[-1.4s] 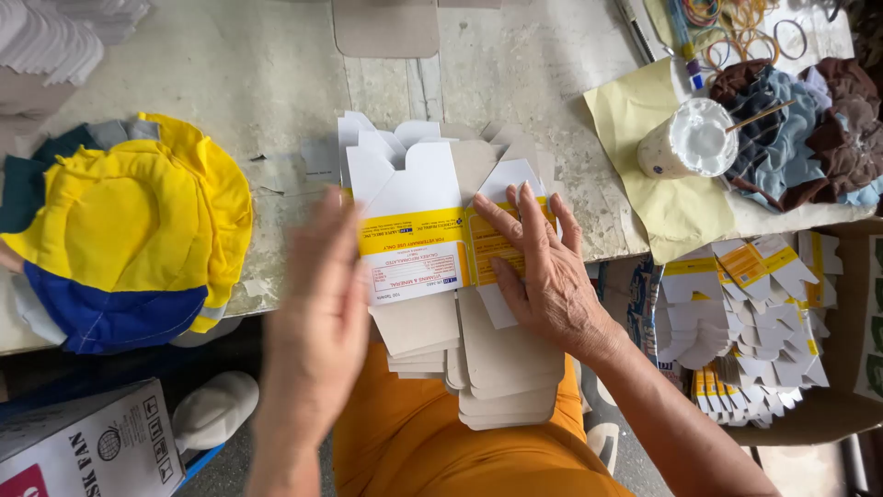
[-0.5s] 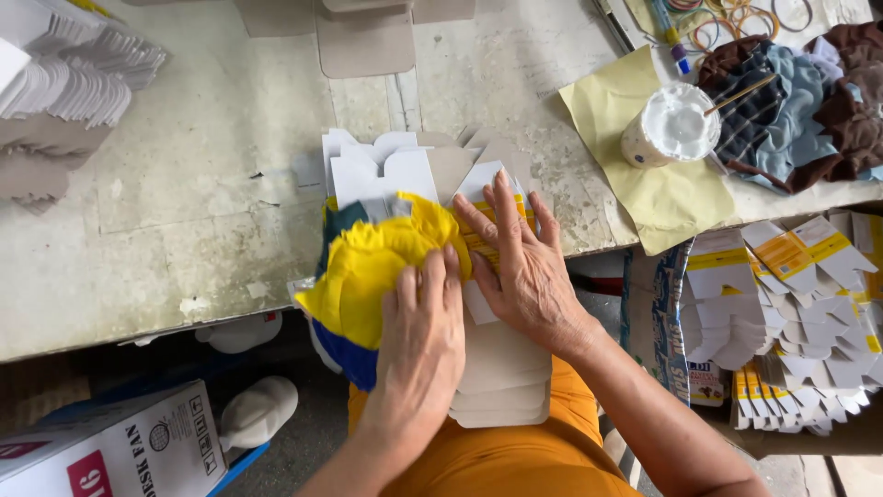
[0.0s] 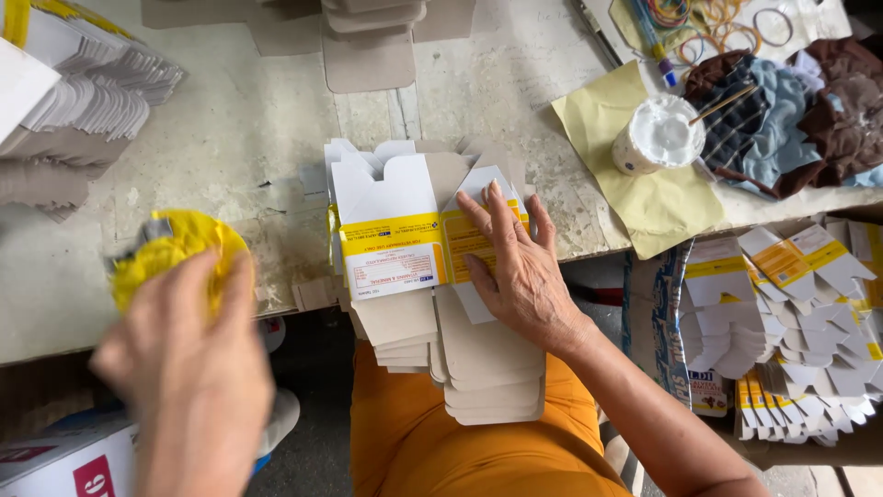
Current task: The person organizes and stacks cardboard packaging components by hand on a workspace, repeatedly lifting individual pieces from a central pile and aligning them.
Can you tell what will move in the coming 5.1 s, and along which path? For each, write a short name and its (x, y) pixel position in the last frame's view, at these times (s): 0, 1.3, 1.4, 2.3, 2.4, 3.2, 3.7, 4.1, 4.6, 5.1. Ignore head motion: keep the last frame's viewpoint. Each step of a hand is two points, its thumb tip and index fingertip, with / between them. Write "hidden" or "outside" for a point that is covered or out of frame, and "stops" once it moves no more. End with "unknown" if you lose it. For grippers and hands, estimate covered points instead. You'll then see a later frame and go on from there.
yellow and blue cloth pad: (172, 262) (235, 247) (317, 220) (358, 303) (356, 323) (159, 278) stops
yellow-striped carton blank: hidden hidden hidden hidden hidden outside (337, 3) (371, 132) (401, 248) (404, 249)
left hand: (250, 322)/(259, 257) (248, 258)/(238, 224) (364, 259)/(373, 219) (436, 317)/(441, 291) (412, 361)/(438, 328) (452, 281)/(433, 230) (452, 278)/(430, 227) (448, 274)/(429, 224) (426, 285)/(418, 271) (385, 337)/(370, 306)
right hand: (473, 257)/(489, 187) (468, 250)/(455, 195) (469, 249)/(454, 194) (466, 254)/(463, 195) (467, 255)/(472, 188) (411, 11)/outside unknown

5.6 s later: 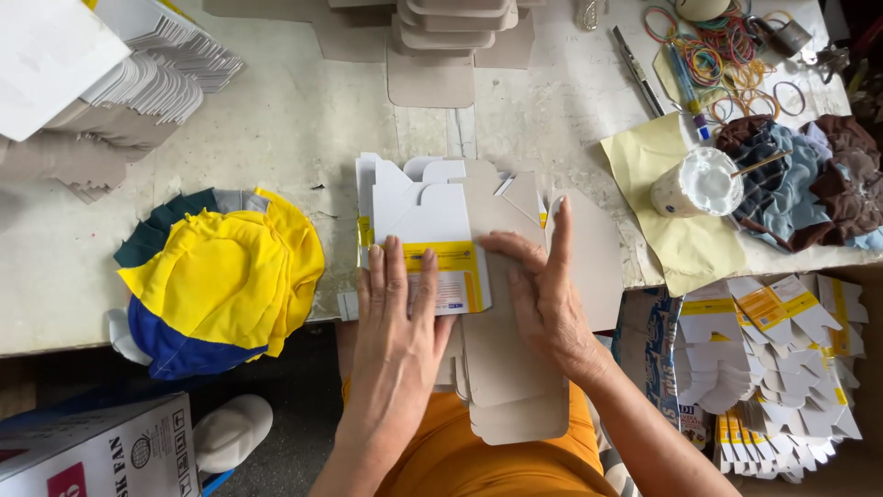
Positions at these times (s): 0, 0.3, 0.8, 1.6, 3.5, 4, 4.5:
yellow-striped carton blank: hidden hidden hidden hidden hidden outside (372, 7)
left hand: (454, 315)/(428, 249) (458, 311)/(426, 250) (462, 310)/(435, 248) (464, 310)/(436, 251) (474, 315)/(473, 258) (479, 324)/(474, 272) (471, 323)/(465, 270)
right hand: (518, 273)/(570, 208) (499, 276)/(542, 206) (498, 279)/(529, 204) (518, 282)/(483, 266) (490, 272)/(483, 201) (516, 3)/outside (565, 70)/(557, 5)

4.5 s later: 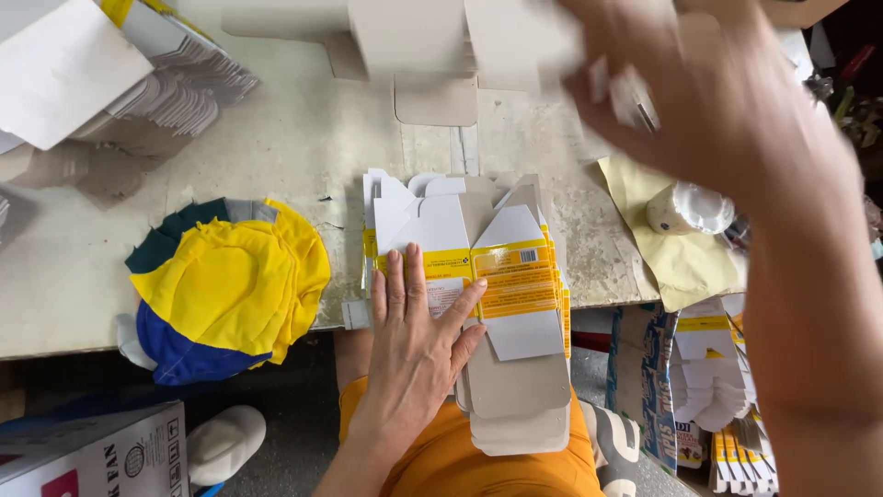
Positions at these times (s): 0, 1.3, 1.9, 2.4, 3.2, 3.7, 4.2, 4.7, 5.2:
yellow-striped carton blank: (407, 28) (479, 277) (480, 279) (480, 279) (480, 279) (483, 277) (467, 280) (469, 287) (469, 287)
left hand: (484, 326)/(479, 275) (461, 313)/(454, 265) (465, 312)/(447, 265) (464, 313)/(445, 264) (462, 311)/(445, 261) (460, 313)/(445, 265) (469, 316)/(461, 262) (480, 326)/(476, 277) (480, 327)/(476, 279)
right hand: (583, 89)/(578, 31) (513, 292)/(536, 224) (514, 267)/(487, 247) (508, 278)/(474, 246) (539, 335)/(493, 306) (608, 281)/(711, 175) (496, 278)/(486, 217) unknown

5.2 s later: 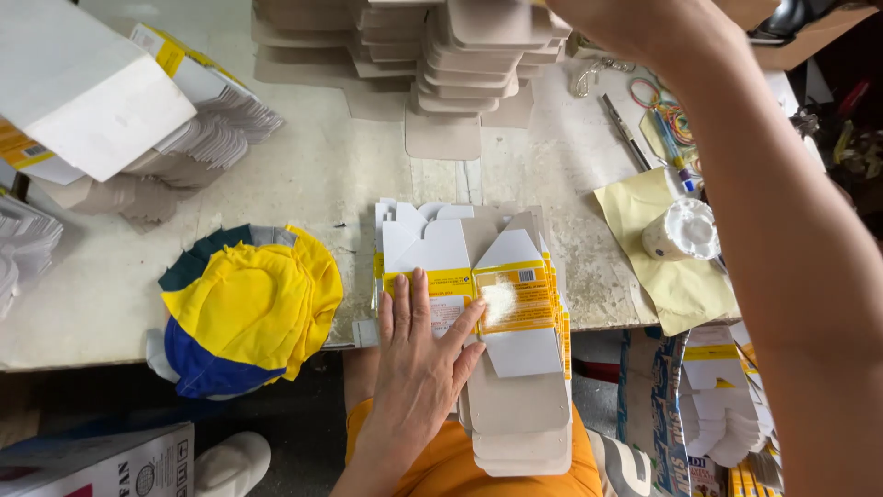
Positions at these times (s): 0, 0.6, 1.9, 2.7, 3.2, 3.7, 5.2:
yellow-striped carton blank: hidden (461, 303) (493, 306) stops
left hand: (482, 345)/(476, 298) (467, 355)/(454, 346) (475, 332)/(454, 283) (471, 351)/(454, 301) (473, 352)/(451, 302) (476, 353)/(451, 300) (466, 348)/(456, 304)

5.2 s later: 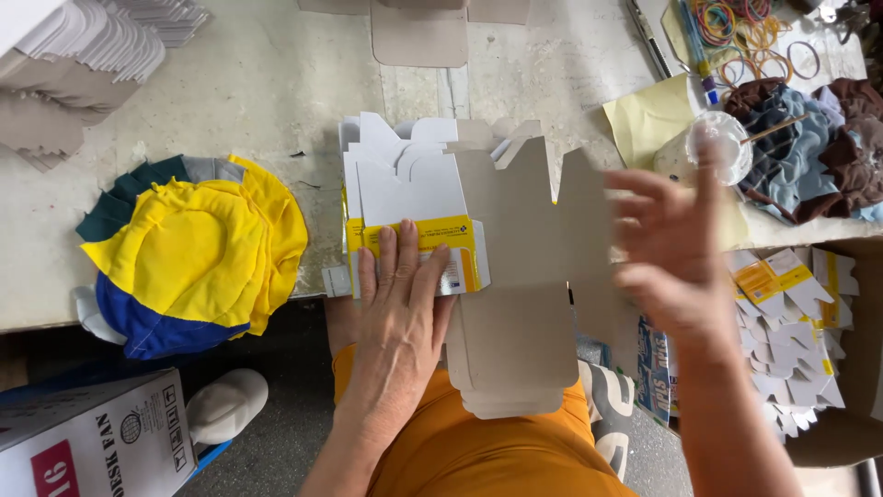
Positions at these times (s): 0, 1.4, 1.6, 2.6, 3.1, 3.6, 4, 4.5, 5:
yellow-striped carton blank: hidden hidden (448, 157) (477, 244) (465, 245) (482, 251) stops
left hand: (449, 295)/(436, 246) (456, 305)/(469, 255) (455, 310)/(460, 267) (416, 275)/(397, 204) (448, 278)/(428, 221) (449, 291)/(439, 233) (454, 298)/(445, 238) (464, 291)/(442, 231) (468, 292)/(445, 230)

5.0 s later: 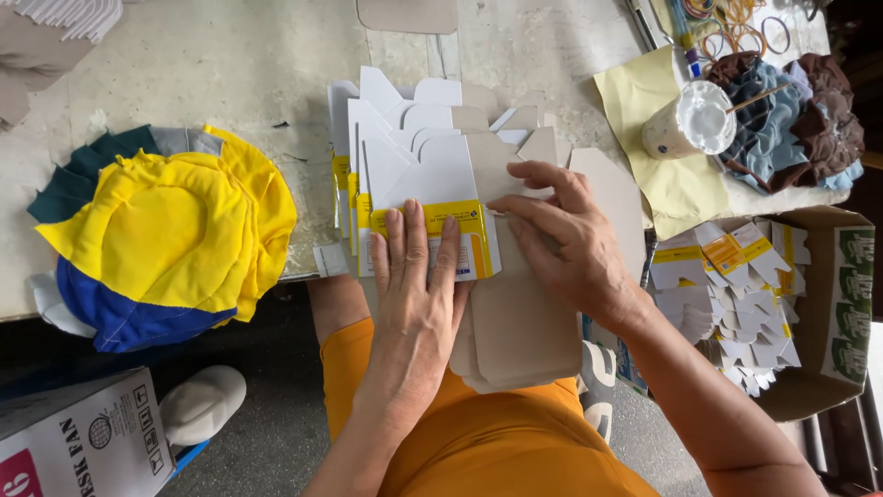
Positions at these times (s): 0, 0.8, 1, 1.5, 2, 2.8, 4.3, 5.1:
yellow and blue cloth pad: (163, 235) (163, 235) (163, 235) (163, 235) (163, 235) (170, 248) (127, 263) (127, 263)
stack of folded cartons: (444, 221) (444, 221) (444, 221) (444, 221) (444, 221) (444, 221) (472, 262) (471, 249)
yellow-striped carton blank: (486, 240) (486, 240) (487, 240) (474, 242) (473, 251) (465, 245) (479, 254) (474, 241)
left hand: (472, 285)/(449, 221) (470, 280)/(447, 221) (472, 281)/(444, 225) (465, 277)/(446, 229) (450, 280)/(434, 228) (300, 236)/(268, 181) (424, 217)/(341, 131) (508, 250)/(485, 173)
right hand: (518, 222)/(501, 203) (600, 271)/(589, 251) (673, 250)/(748, 160) (502, 252)/(547, 169) (510, 242)/(555, 153) (498, 234)/(521, 165) (505, 231)/(578, 142) outside

